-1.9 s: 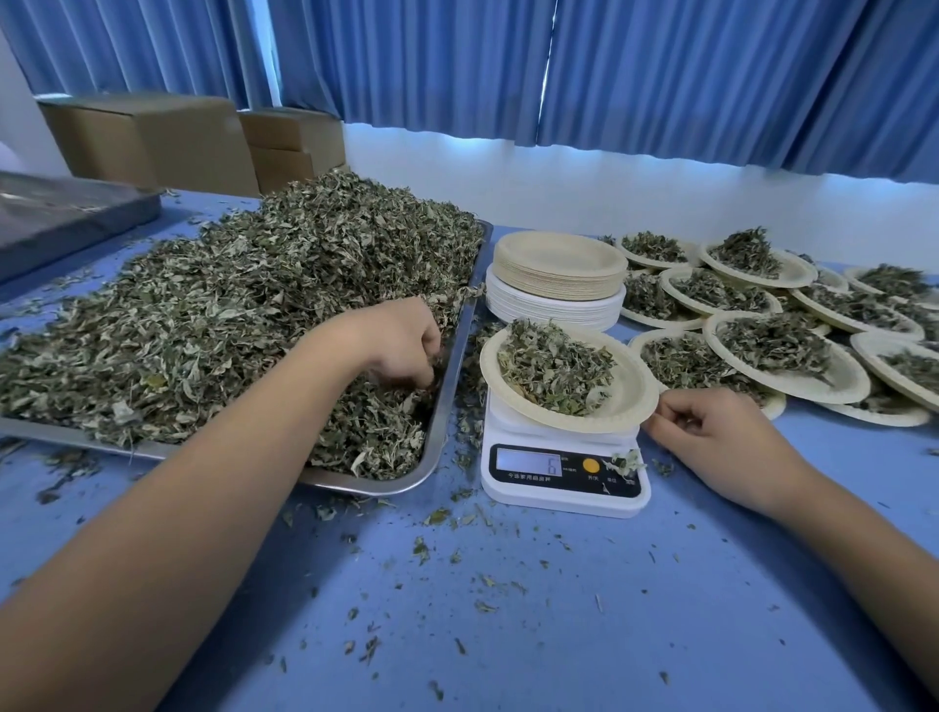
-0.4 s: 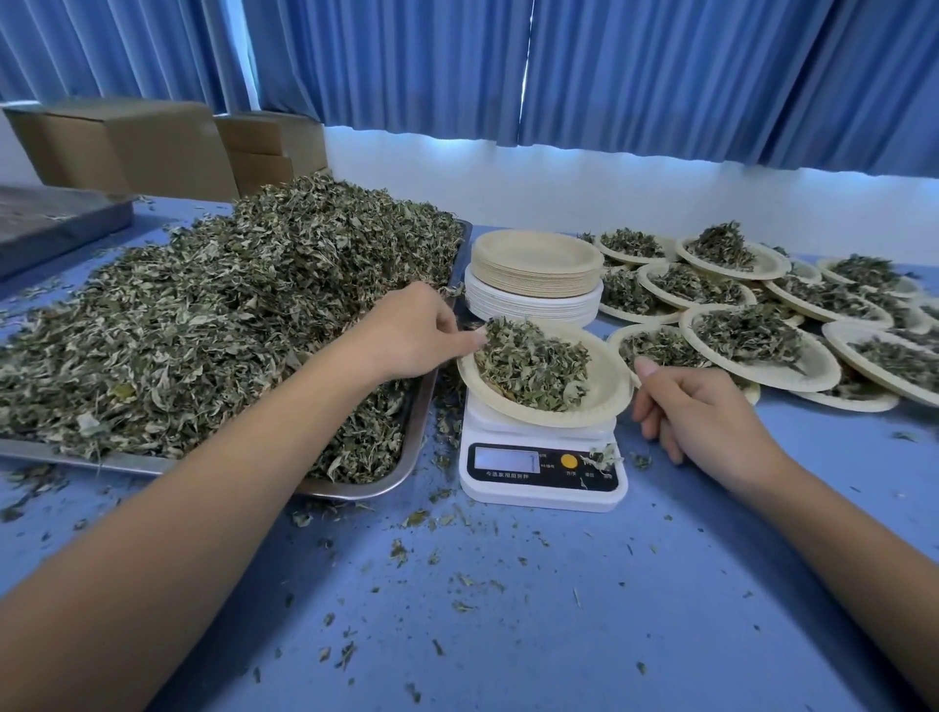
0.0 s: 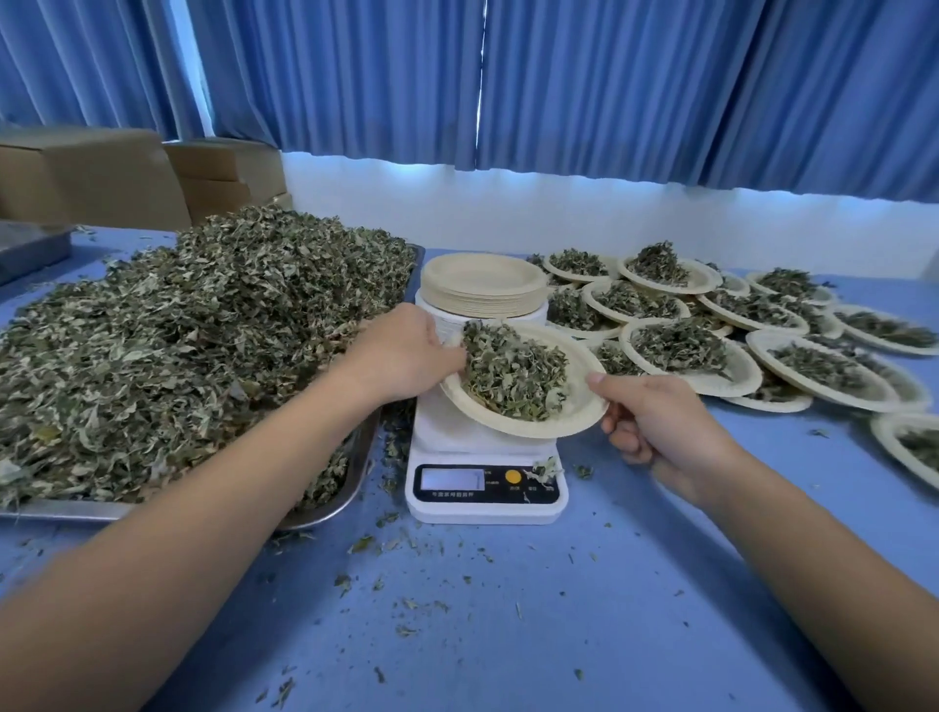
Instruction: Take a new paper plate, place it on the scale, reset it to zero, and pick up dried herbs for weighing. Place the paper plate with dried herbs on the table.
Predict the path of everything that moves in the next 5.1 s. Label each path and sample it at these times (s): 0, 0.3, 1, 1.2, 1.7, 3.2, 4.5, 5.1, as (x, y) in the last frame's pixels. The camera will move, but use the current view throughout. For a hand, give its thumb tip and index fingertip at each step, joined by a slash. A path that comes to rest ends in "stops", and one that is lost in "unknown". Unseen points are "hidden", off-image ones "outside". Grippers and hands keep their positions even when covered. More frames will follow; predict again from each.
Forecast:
beige paper plate: (524, 379) (609, 338) (724, 307) (713, 312) stops
beige paper plate: (484, 276) (484, 276) (484, 276) (484, 276) (484, 276) (486, 270) (485, 248) (489, 280)
left hand: (462, 357)/(432, 364) (545, 319)/(526, 314) (663, 299)/(661, 302) (646, 289)/(642, 292) (521, 266)/(515, 279) (478, 290)/(478, 295) (475, 247)/(456, 254) (483, 316)/(488, 313)
right hand: (587, 380)/(607, 414) (660, 355)/(668, 360) (778, 313)/(796, 324) (769, 291)/(768, 300) (534, 274)/(524, 276) (499, 287)/(497, 299) (492, 248)/(495, 257) (513, 316)/(505, 308)

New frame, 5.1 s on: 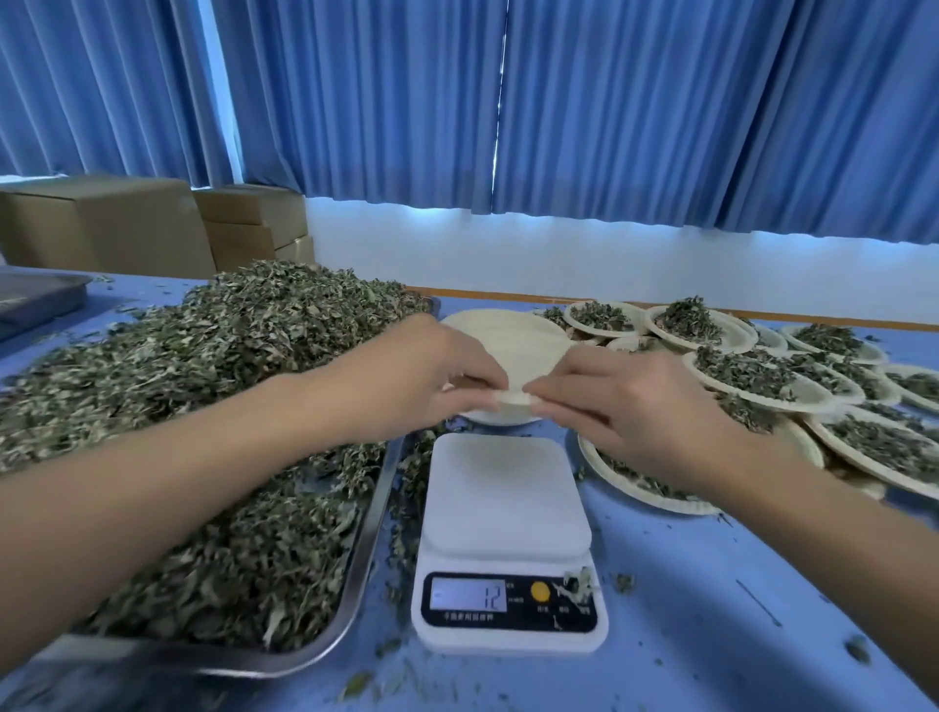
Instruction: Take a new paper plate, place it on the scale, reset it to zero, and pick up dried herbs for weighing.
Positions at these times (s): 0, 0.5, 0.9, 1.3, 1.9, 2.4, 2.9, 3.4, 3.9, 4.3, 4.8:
beige paper plate: (509, 352) (517, 483) stops
handful of dried herbs: hidden hidden hidden hidden hidden (361, 483) (349, 441) (443, 377) (508, 458) stops
left hand: (502, 399)/(508, 394) (457, 400)/(453, 425) (388, 401)/(396, 360) (382, 406)/(394, 388) (361, 511)/(385, 455) (349, 540)/(374, 486) (347, 479)/(348, 449) (452, 407)/(447, 384) (546, 455)/(539, 408) (355, 454)/(362, 451) (347, 484)/(355, 491)
right hand: (537, 400)/(527, 388) (641, 457)/(682, 523) (618, 503)/(675, 551) (608, 514)/(664, 553) (605, 517)/(664, 553) (604, 526)/(671, 557) (604, 528)/(673, 555) (597, 528)/(669, 555) stops

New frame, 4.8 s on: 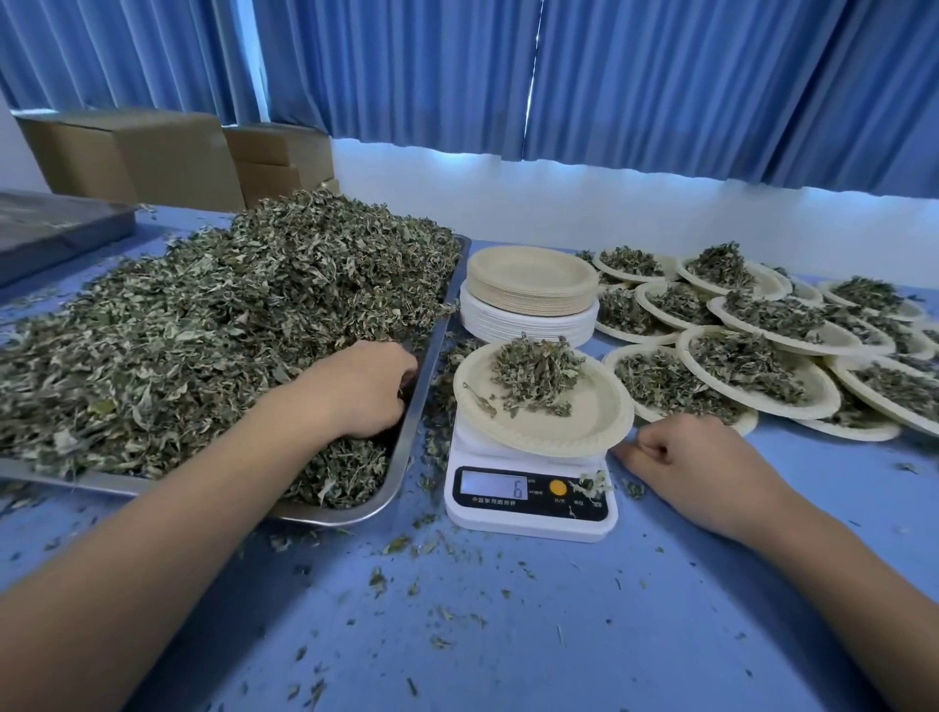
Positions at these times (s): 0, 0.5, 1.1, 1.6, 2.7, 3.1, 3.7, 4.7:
pinch of dried herbs: hidden hidden (434, 306) (538, 349) hidden hidden hidden hidden
pinch of dried herbs: hidden hidden hidden hidden hidden hidden (387, 371) (505, 381)
left hand: (387, 393)/(395, 398) (367, 386)/(386, 390) (431, 304)/(418, 322) (546, 342)/(537, 348) (366, 407)/(372, 416) (399, 395)/(373, 389) (380, 363)/(384, 363) (527, 376)/(517, 352)

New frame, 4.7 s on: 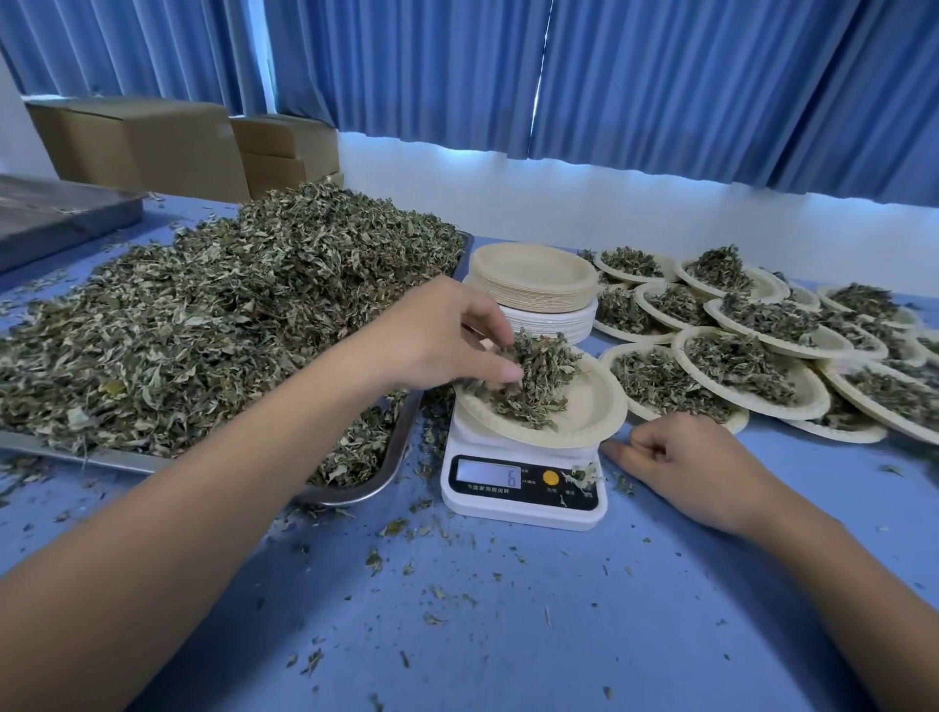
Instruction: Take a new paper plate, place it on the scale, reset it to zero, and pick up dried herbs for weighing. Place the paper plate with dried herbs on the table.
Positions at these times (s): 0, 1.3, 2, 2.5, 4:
beige paper plate: (541, 393) (541, 393) (560, 391) (689, 328) (855, 294)
left hand: (524, 369)/(515, 346) (393, 391)/(412, 373) (493, 378)/(474, 384) (614, 326)/(608, 323) (817, 266)/(800, 265)
right hand: (606, 448)/(675, 468) (614, 433)/(671, 471) (623, 402)/(640, 431) (765, 342)/(767, 357) (917, 319)/(925, 316)

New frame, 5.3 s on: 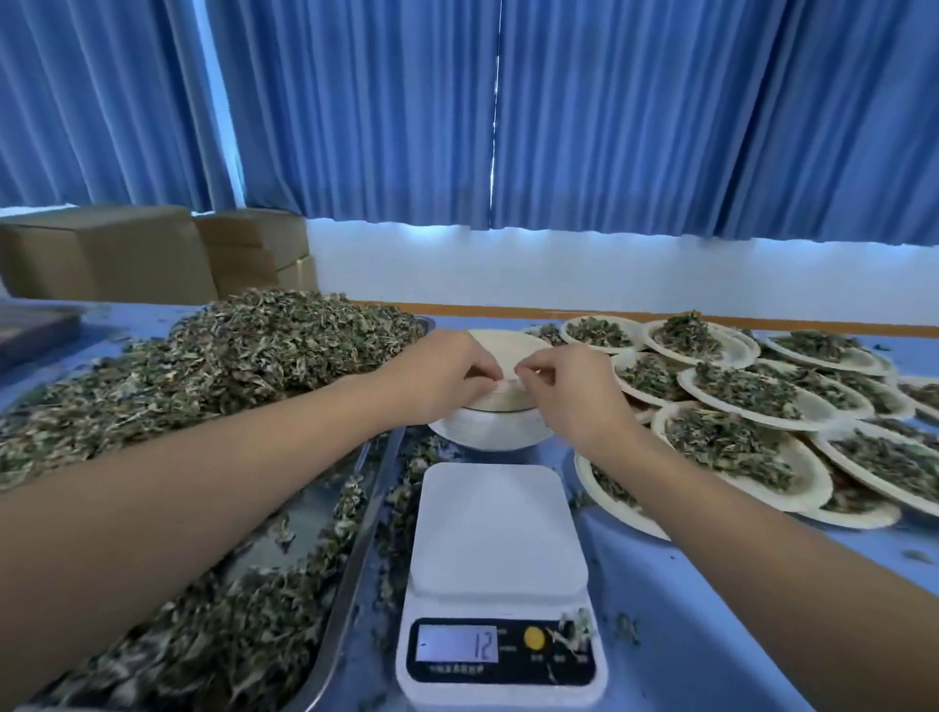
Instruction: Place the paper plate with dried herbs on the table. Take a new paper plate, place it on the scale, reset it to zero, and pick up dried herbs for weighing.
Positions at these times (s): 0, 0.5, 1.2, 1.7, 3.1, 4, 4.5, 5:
beige paper plate: (499, 361) (501, 358) (500, 354) (500, 345) (501, 516) stops
handful of dried herbs: hidden hidden hidden hidden hidden (344, 453) (352, 410) (490, 484)
left hand: (493, 382)/(497, 390) (492, 381)/(480, 392) (490, 365)/(490, 372) (488, 354)/(488, 355) (385, 418)/(384, 384) (353, 468)/(343, 448) (349, 442)/(352, 416) (504, 462)/(502, 446)
right hand: (530, 370)/(521, 387) (526, 372)/(528, 392) (515, 364)/(522, 373) (545, 356)/(550, 353) (608, 541)/(658, 577) (598, 550)/(655, 579) stops

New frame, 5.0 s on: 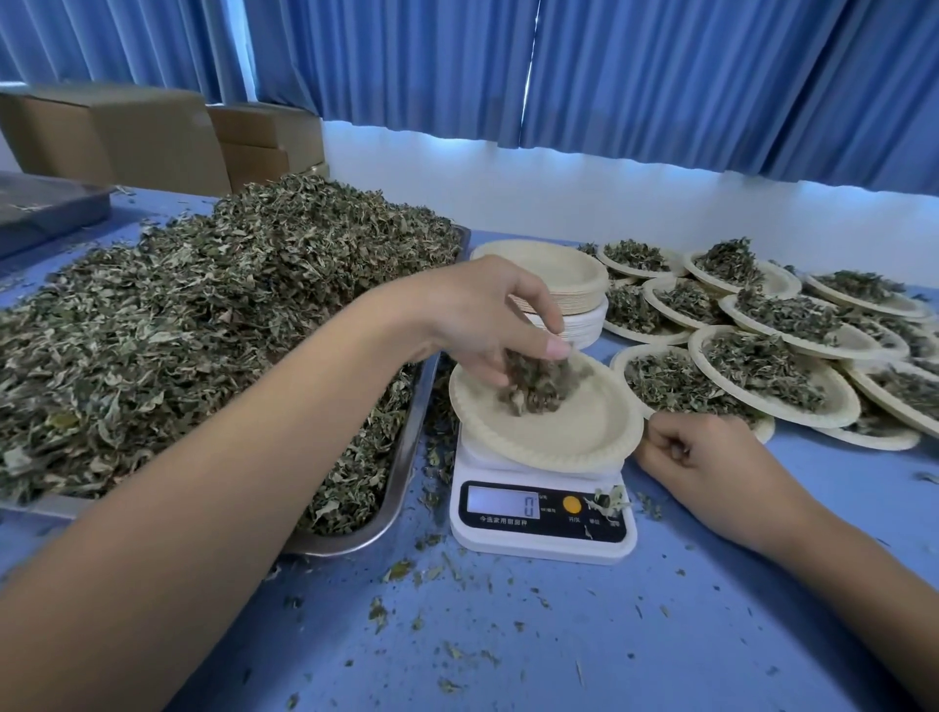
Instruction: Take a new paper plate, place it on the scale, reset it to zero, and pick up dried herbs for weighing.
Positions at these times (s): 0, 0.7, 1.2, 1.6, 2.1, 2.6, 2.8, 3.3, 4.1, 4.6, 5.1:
beige paper plate: (546, 410) (546, 410) (546, 410) (546, 410) (546, 410) (546, 410) (546, 410) (600, 372) (923, 328) outside outside
handful of dried herbs: hidden hidden (376, 355) (533, 361) (542, 401) hidden hidden hidden hidden hidden hidden
left hand: (562, 350)/(557, 339) (391, 352)/(374, 341) (368, 352)/(378, 346) (543, 347)/(547, 332) (429, 342)/(400, 342) (426, 335)/(403, 356) (470, 331)/(440, 354) (546, 342)/(512, 339) (846, 311)/(835, 306) (879, 282)/(884, 278) outside
right hand: (636, 444)/(687, 470) (635, 446)/(685, 469) (631, 443)/(687, 467) (633, 443)/(686, 467) (635, 445)/(684, 470) (633, 442)/(682, 469) (660, 399)/(662, 449) (671, 387)/(692, 421) outside outside outside

